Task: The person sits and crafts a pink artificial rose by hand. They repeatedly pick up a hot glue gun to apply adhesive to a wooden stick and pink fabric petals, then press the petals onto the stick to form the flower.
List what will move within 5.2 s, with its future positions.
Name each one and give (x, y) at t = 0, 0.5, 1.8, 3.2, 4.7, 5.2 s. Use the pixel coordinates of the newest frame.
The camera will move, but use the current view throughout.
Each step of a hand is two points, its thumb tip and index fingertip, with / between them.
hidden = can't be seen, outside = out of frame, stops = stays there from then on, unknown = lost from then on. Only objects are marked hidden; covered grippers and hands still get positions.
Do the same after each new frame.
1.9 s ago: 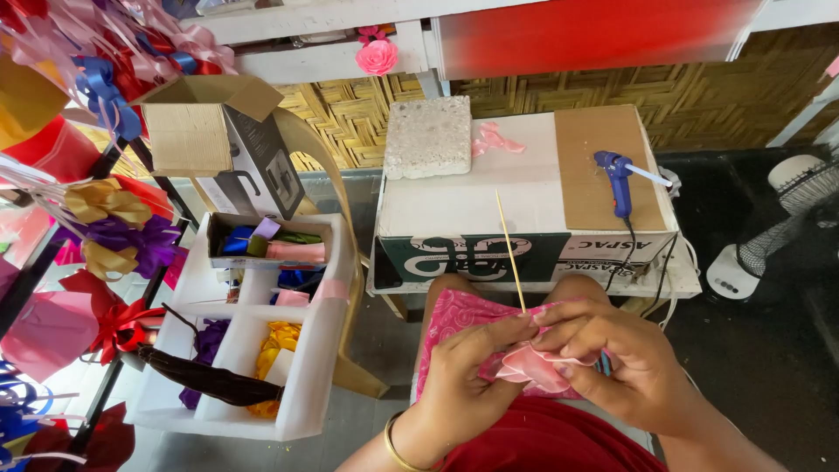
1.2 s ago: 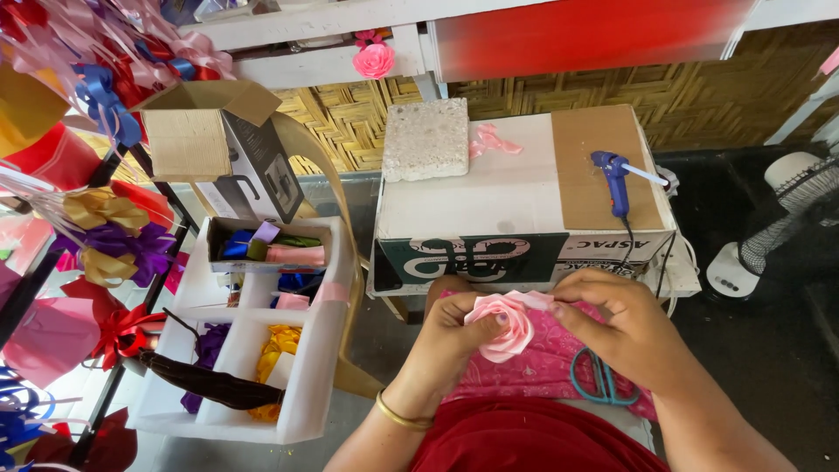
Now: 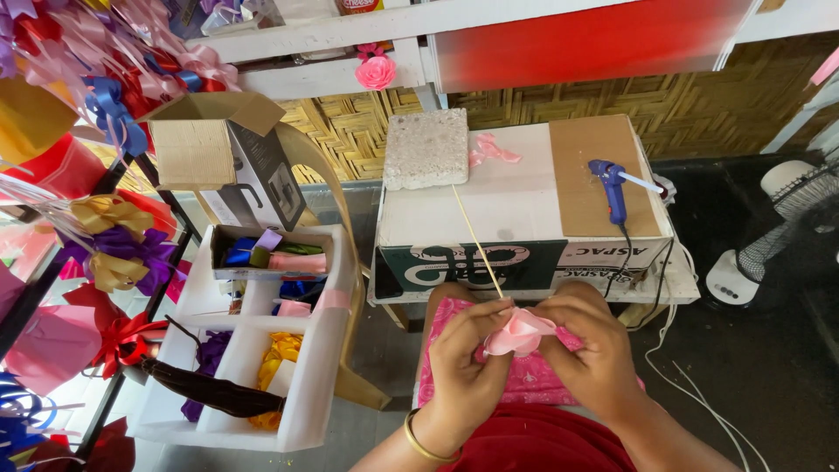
pink fabric rose on a wooden stick: (518, 333) (520, 345) (511, 336) (513, 349) (397, 328) (444, 274)
pink fabric petal: hidden hidden hidden hidden (501, 164) (522, 250)
left hand: (508, 334)/(512, 316) (515, 338)/(513, 333) (524, 346)/(522, 287) (458, 295)/(524, 304) (408, 327)/(415, 312) (469, 266)/(472, 257)
right hand: (536, 329)/(529, 315) (546, 333)/(532, 324) (521, 329)/(541, 337) (490, 346)/(482, 320) (508, 174)/(503, 159) (520, 258)/(517, 258)

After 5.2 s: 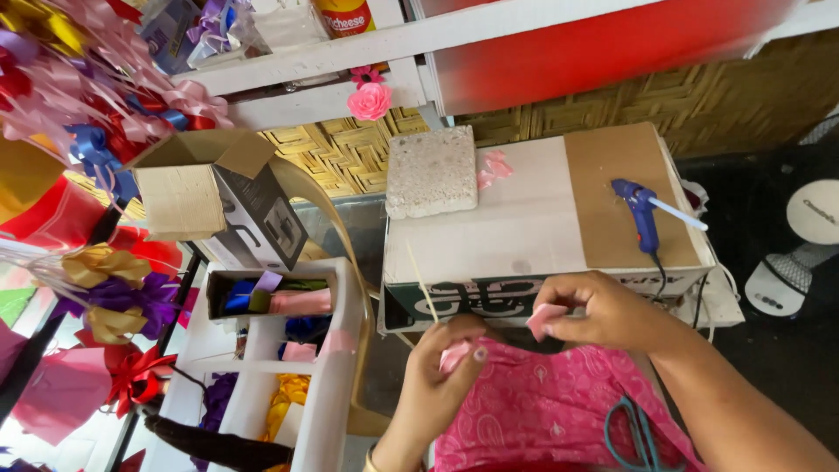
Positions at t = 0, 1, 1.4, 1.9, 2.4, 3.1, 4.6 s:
pink fabric rose on a wooden stick: (455, 355) (470, 359) (456, 354) (458, 344) (456, 345) (460, 348) (488, 386)
blue hot glue gun: (640, 208) (640, 208) (634, 202) (601, 345) (577, 356) (595, 341) (648, 215)
pink fabric petal: (544, 319) (512, 337) (495, 331) (489, 311) (491, 311) (493, 316) (529, 363)
left hand: (483, 348)/(487, 332) (498, 349)/(502, 355) (484, 344)/(489, 349) (479, 329)/(484, 341) (480, 332)/(486, 341) (482, 335)/(487, 344) (514, 375)/(516, 377)
right hand: (542, 328)/(539, 329) (630, 251)/(641, 274) (622, 213)/(634, 220) (601, 379)/(592, 361) (581, 381)/(581, 364) (602, 369)/(591, 336) (600, 293)/(594, 262)

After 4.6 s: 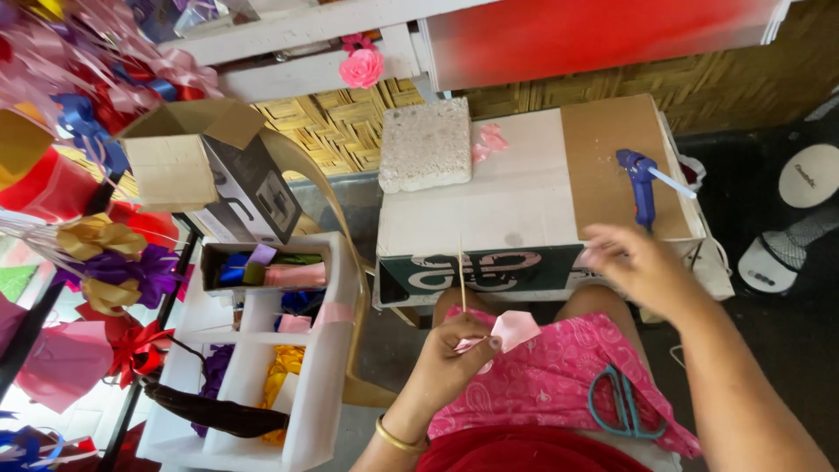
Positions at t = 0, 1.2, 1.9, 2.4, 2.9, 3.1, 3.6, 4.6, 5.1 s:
pink fabric rose on a wooden stick: (475, 351) (527, 449) (524, 444) (518, 421) (501, 390) (504, 386) (505, 377) (516, 417) (522, 441)
pink fabric petal: (515, 329) (570, 419) (547, 431) (527, 397) (531, 357) (532, 358) hidden hidden hidden
left hand: (500, 340)/(502, 343) (522, 442)/(505, 384) (501, 439)/(513, 389) (516, 414)/(520, 375) (502, 382)/(499, 391) (507, 380)/(500, 389) (501, 373)/(501, 347) (503, 416)/(506, 411) (517, 445)/(511, 443)
right hand: (589, 263)/(585, 233) (591, 441)/(598, 440) (574, 449)/(579, 453) (560, 441)/(541, 396) (551, 371)/(539, 365) (547, 377)/(533, 368) (531, 373)/(516, 355) (535, 404)/(528, 400) (555, 419)/(536, 408)

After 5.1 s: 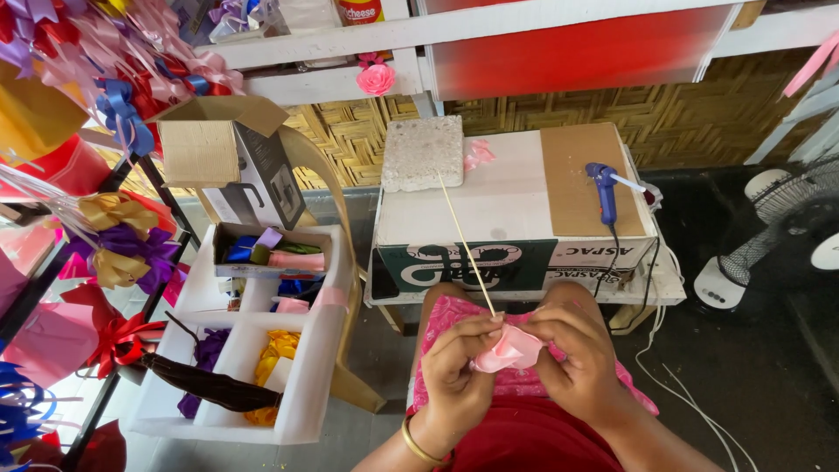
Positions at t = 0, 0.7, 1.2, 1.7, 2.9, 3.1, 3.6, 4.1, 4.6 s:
pink fabric rose on a wooden stick: (509, 349) (509, 361) (511, 356) (496, 330) (534, 328) (508, 348) (508, 335) stops
left hand: (505, 345)/(501, 341) (503, 357)/(463, 318) (502, 348)/(502, 338) (495, 327)/(494, 316) (462, 325)/(459, 278) (459, 301)/(520, 300) (495, 322)/(521, 302) (489, 320)/(518, 302) (466, 291)/(527, 313)
right hand: (534, 338)/(520, 329) (534, 356)/(510, 338) (532, 353)/(523, 326) (524, 314)/(522, 269) (530, 323)/(517, 314) (503, 344)/(502, 320) (501, 339)/(507, 345) (506, 341)/(514, 344) (497, 344)/(496, 320)

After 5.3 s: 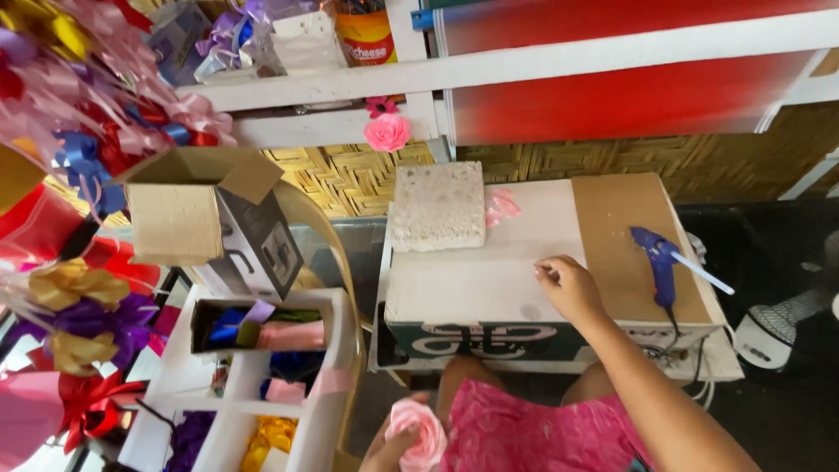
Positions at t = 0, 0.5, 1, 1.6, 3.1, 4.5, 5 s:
pink fabric rose on a wooden stick: (416, 434) (419, 436) (422, 438) (436, 440) (493, 417) (508, 431) (505, 430)
blue hot glue gun: (658, 258) (658, 258) (658, 258) (658, 258) (690, 394) (668, 447) (674, 434)
pink fabric petal: hidden (494, 219) (492, 248) (541, 363) (520, 378) (532, 386) (529, 387)
right hand: (538, 272)/(538, 267) (495, 234)/(490, 229) (508, 258)/(493, 252) (543, 347)/(543, 361) (666, 424)/(659, 411) (637, 456)/(634, 444) (643, 451)/(630, 421)

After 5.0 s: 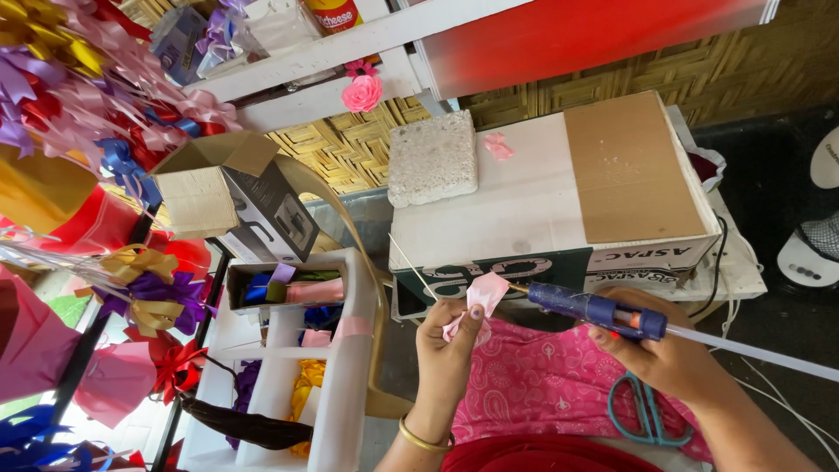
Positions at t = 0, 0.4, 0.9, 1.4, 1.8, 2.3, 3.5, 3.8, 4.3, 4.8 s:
pink fabric rose on a wooden stick: (467, 329) (464, 339) (469, 361) (502, 378) (485, 369) (513, 430) (516, 437) (501, 398) (501, 389) (505, 381)
blue hot glue gun: (599, 311) (636, 211) (643, 164) (639, 182) stops
pink fabric petal: (486, 292) (487, 305) (495, 330) (541, 357) (552, 328) (564, 388) (533, 422) (525, 366) (525, 362) hidden
left hand: (479, 309)/(485, 318) (476, 318)/(480, 333) (483, 337)/(485, 355) (524, 364)/(522, 372) (490, 372)/(496, 335) (514, 428)/(515, 394) (491, 437)/(504, 382) (507, 395)/(505, 384) (500, 380)/(499, 386) (501, 377)/(499, 360)
right hand: (592, 337)/(586, 316) (628, 235)/(632, 244) (631, 174)/(651, 188) (544, 345)/(533, 327) (560, 331)/(549, 321) (581, 401)/(596, 407) (546, 438)/(559, 443) (558, 377)/(534, 349) (533, 376)/(527, 377) (534, 379)/(519, 378)

